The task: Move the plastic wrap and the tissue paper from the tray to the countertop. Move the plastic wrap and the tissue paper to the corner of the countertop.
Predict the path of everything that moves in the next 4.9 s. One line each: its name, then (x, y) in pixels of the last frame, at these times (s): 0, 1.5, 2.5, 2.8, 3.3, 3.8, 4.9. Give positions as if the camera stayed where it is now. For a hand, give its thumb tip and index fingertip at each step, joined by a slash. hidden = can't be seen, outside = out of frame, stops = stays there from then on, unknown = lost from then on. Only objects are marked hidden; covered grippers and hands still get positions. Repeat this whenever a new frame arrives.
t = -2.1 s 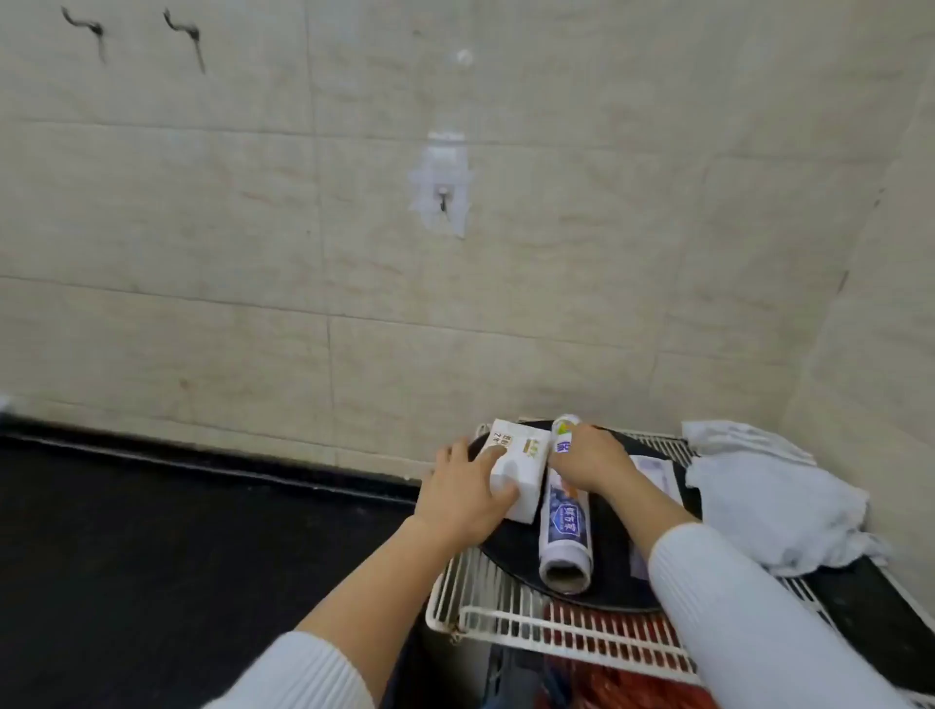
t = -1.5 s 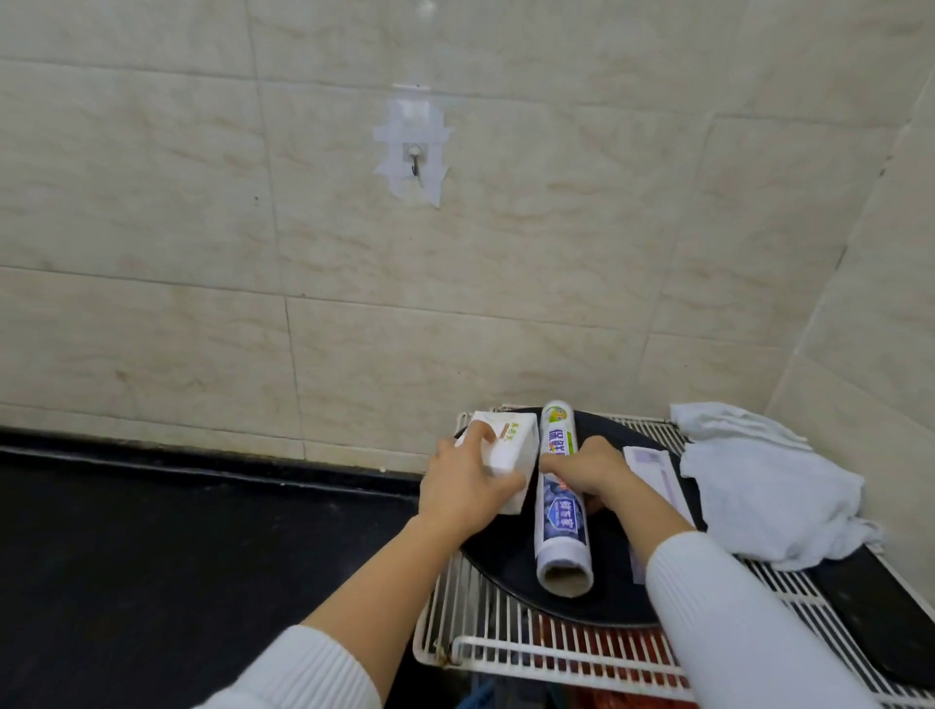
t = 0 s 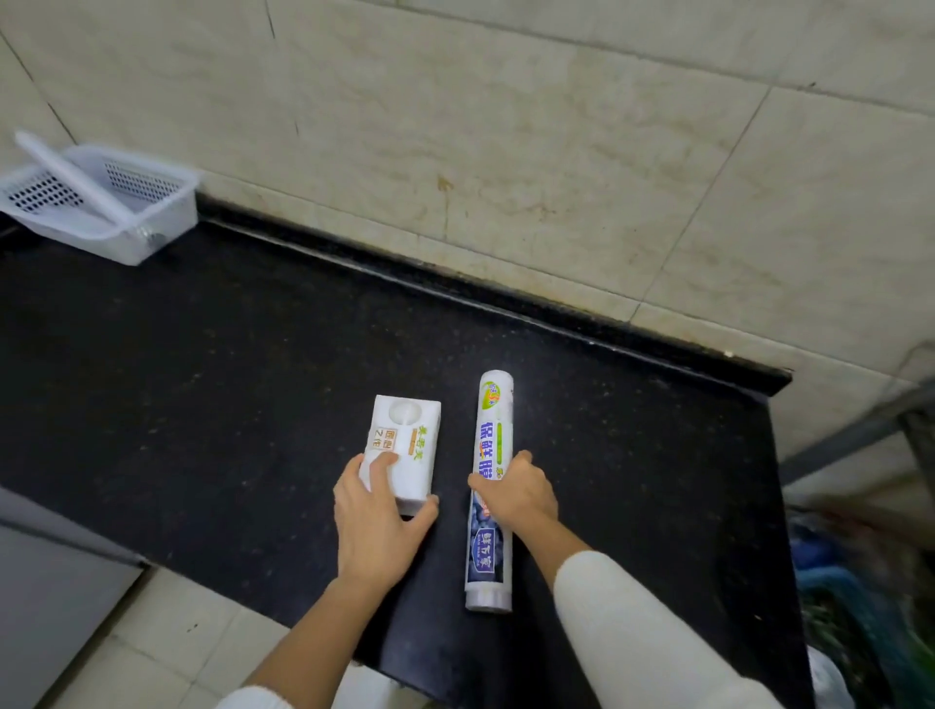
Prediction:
white rectangular tissue pack: (402, 450) hidden (398, 453) (398, 453) (398, 453) (398, 442) outside
plastic wrap roll: (491, 490) (504, 458) (504, 458) (504, 458) (504, 458) (491, 485) (70, 367)
purple cardboard box: hidden outside (645, 523) (577, 530) (576, 520) stops
left hand: (431, 497)/(390, 457) outside (500, 528)/(486, 500) (395, 561)/(384, 529) (393, 565)/(372, 520) (430, 481)/(377, 425) outside
right hand: (468, 474)/(510, 467) outside (612, 498)/(651, 449) (549, 514)/(599, 471) (486, 479)/(515, 438) (465, 476)/(504, 469) (3, 361)/(55, 343)

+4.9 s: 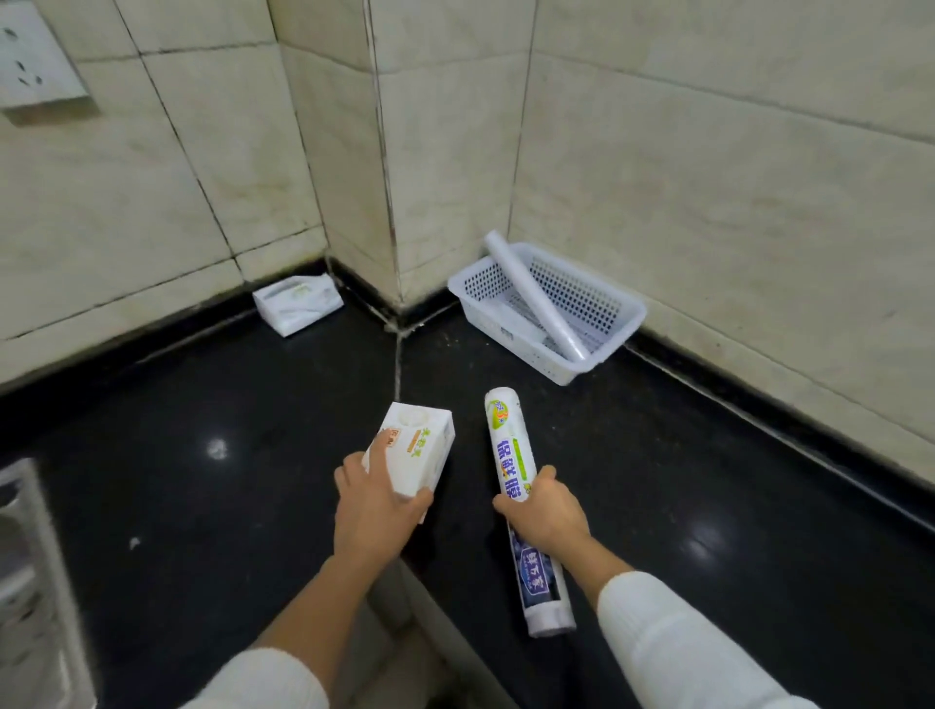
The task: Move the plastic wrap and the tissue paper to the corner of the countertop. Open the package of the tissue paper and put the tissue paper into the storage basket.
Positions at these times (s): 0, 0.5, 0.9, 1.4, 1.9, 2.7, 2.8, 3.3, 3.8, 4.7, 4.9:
white rectangular tissue pack: (411, 453) (355, 338) (332, 321) (330, 329) stops
plastic wrap roll: (526, 509) (458, 366) (441, 337) (470, 376) stops
purple cardboard box: outside outside outside outside outside outside outside (704, 588) (494, 390) (422, 377) (440, 371)
left hand: (424, 489)/(384, 428) (363, 363)/(332, 319) (352, 362)/(343, 322) (511, 405)/(522, 383) (859, 705)/(862, 655) outside outside (650, 581)/(639, 565) (490, 378)/(472, 369) (464, 370)/(475, 333) (473, 367)/(483, 335)
right hand: (494, 498)/(532, 485) (451, 398)/(481, 386) (452, 388)/(480, 377) (555, 419)/(583, 417) outside outside outside (698, 614)/(727, 595) (478, 420)/(509, 401) (473, 316)/(471, 338) (521, 302)/(513, 320)

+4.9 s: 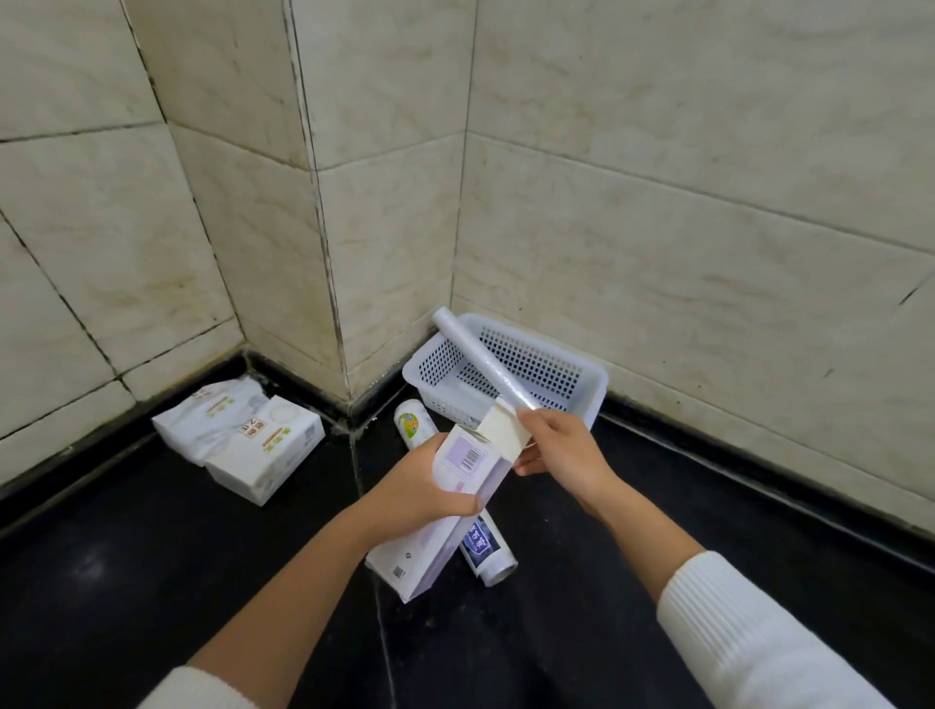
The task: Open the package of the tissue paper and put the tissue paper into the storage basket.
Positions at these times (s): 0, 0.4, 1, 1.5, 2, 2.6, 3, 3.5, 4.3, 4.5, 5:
purple cardboard box: (440, 512) (488, 483) (495, 473) (490, 474) (491, 482) (487, 478) (453, 452) (483, 447) (637, 645) (649, 596) (649, 596)
bundle of clear zip bags: hidden hidden hidden hidden hidden (533, 472) (561, 462) (594, 476) (664, 462) (644, 441) (506, 391)
left hand: (481, 504)/(479, 455) (505, 515)/(511, 435) (501, 515)/(507, 419) (495, 515)/(503, 423) (499, 534)/(508, 424) (495, 527)/(509, 416) (489, 500)/(506, 398) (513, 492)/(536, 396) (672, 591)/(620, 535) (621, 537)/(604, 500) (479, 418)/(467, 390)
right hand: (515, 411)/(506, 428) (530, 447)/(527, 446) (510, 459)/(523, 457) (534, 448)/(507, 437) (524, 492)/(494, 457) (510, 473)/(503, 477) (565, 473)/(558, 434) (590, 502)/(593, 468) (655, 479)/(648, 460) (632, 457)/(628, 443) (516, 414)/(521, 396)

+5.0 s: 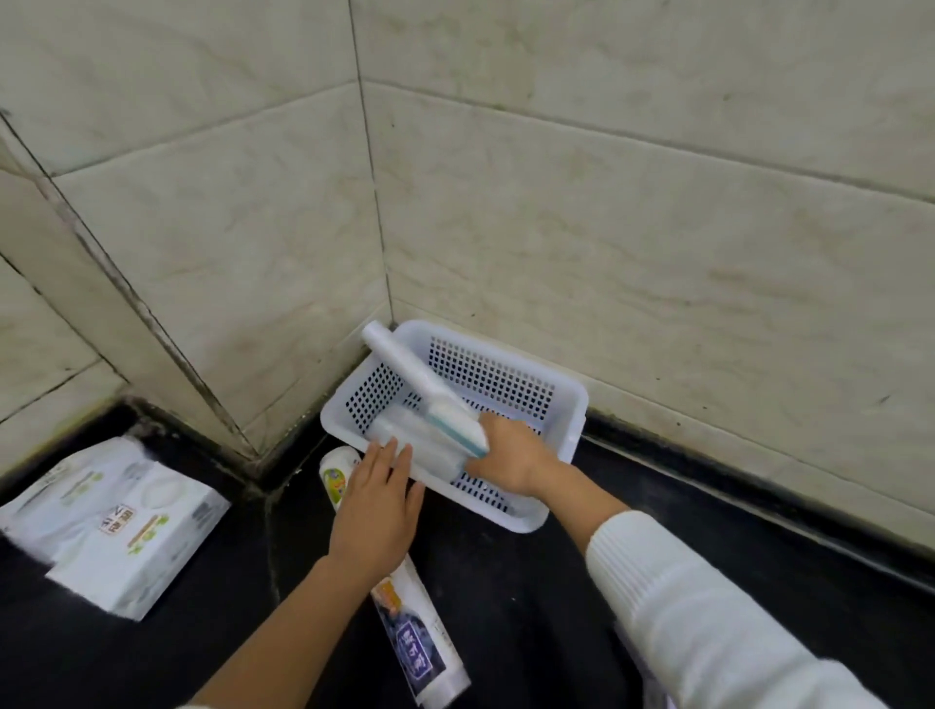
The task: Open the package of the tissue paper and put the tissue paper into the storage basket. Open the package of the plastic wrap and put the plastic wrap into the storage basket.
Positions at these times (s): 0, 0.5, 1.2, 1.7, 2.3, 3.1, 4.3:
plastic wrap roll: (397, 596) (388, 581) (357, 592) (308, 659) (340, 652) (435, 388) (392, 423)
bundle of clear zip bags: (453, 436) (448, 460) stops
printed paper wrapper: hidden hidden hidden hidden (326, 643) (308, 628) (308, 628)
thin clear plastic roll: (412, 367) (429, 386) (459, 388) stops
left hand: (418, 477)/(404, 436) (374, 494)/(350, 451) (359, 625)/(379, 613) (344, 626)/(364, 637) (320, 637)/(350, 639) (392, 451)/(364, 413) (93, 563)/(76, 530)
right hand: (467, 466)/(475, 436) (466, 444)/(465, 422) (379, 687)/(406, 614) (371, 671)/(369, 650) (364, 704)/(390, 668) (461, 433)/(483, 418) (190, 539)/(209, 517)

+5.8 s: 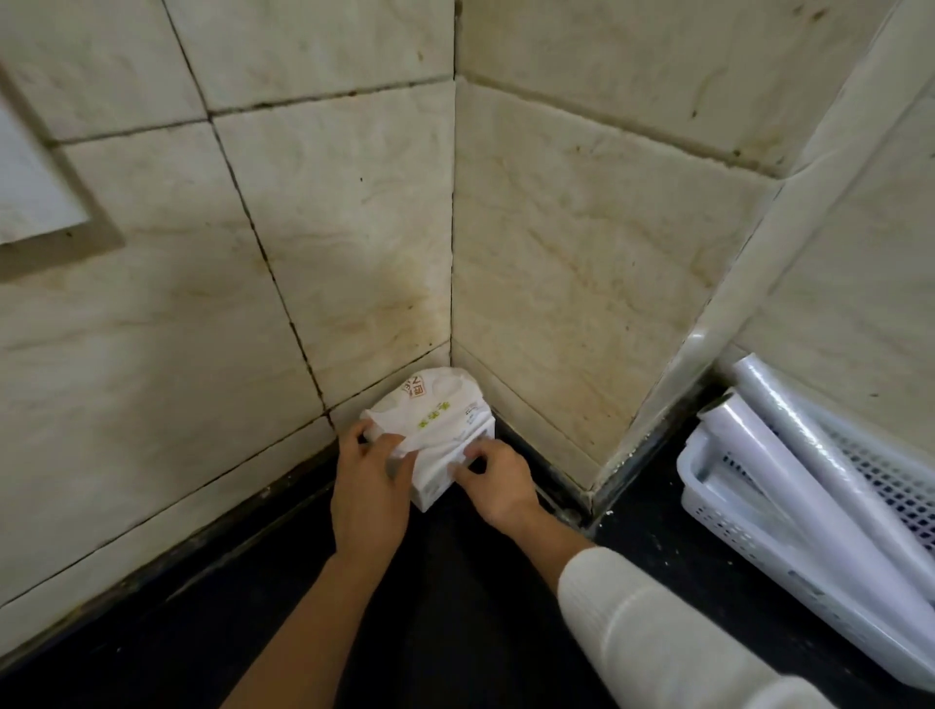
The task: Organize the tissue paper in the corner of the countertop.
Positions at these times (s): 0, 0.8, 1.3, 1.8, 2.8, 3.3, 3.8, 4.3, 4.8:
white rectangular tissue pack: (443, 475) (445, 452) stops
plastic wrap roll: (825, 534) (825, 534) (788, 482) (783, 486) (826, 423) (841, 445) stops
bundle of clear zip bags: (804, 556) (804, 556) (804, 556) (804, 556) (804, 556) (804, 556) (825, 582) (873, 547) (899, 491)
small roll of white plastic bags: (759, 513) (759, 513) (759, 513) (759, 513) (759, 513) (759, 513) (755, 525) (770, 553) (849, 597)
left hand: (408, 451)/(400, 438) (735, 545)/(721, 493) (780, 524)/(732, 472) (774, 530)/(737, 486) (755, 484)/(771, 428) (765, 461)/(779, 421) (731, 508)/(762, 487) (739, 521)/(769, 499) (794, 547)/(804, 537)
right hand: (454, 464)/(464, 459) (846, 544)/(838, 545) (820, 551)/(821, 512) (797, 547)/(802, 523) (829, 456)/(851, 430) (867, 501)/(855, 487) (840, 609)/(844, 577) (897, 571)/(875, 538) (916, 510)/(918, 500)

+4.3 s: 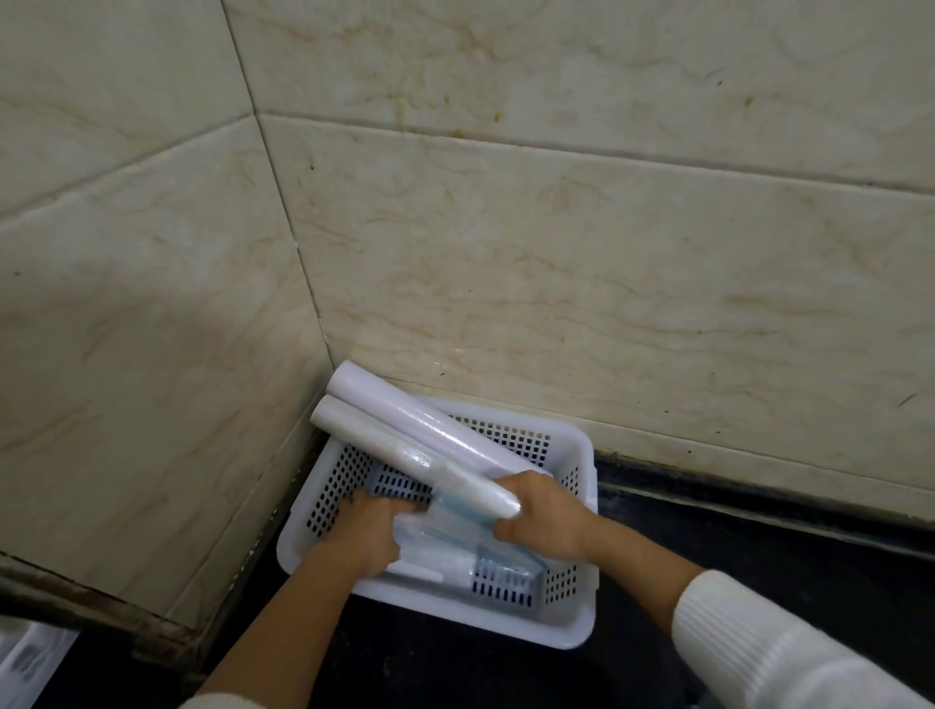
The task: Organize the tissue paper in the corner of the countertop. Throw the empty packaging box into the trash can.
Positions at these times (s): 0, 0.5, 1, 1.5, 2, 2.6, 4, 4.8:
bundle of clear zip bags: (479, 515) (471, 460) (371, 540) (367, 553) (378, 542) (428, 530) (428, 530) hidden
small roll of white plastic bags: (431, 556) (483, 567) (512, 555) hidden hidden hidden hidden hidden
left hand: (399, 541)/(424, 498) (430, 550)/(444, 529) (315, 529)/(308, 478) (324, 525)/(301, 475) (329, 526)/(299, 475) outside/(315, 659) unknown
right hand: (492, 531)/(477, 506) (482, 473)/(480, 464) (390, 547)/(387, 533) (373, 539)/(403, 556) (394, 550)/(389, 559) (496, 616)/(486, 626) unknown

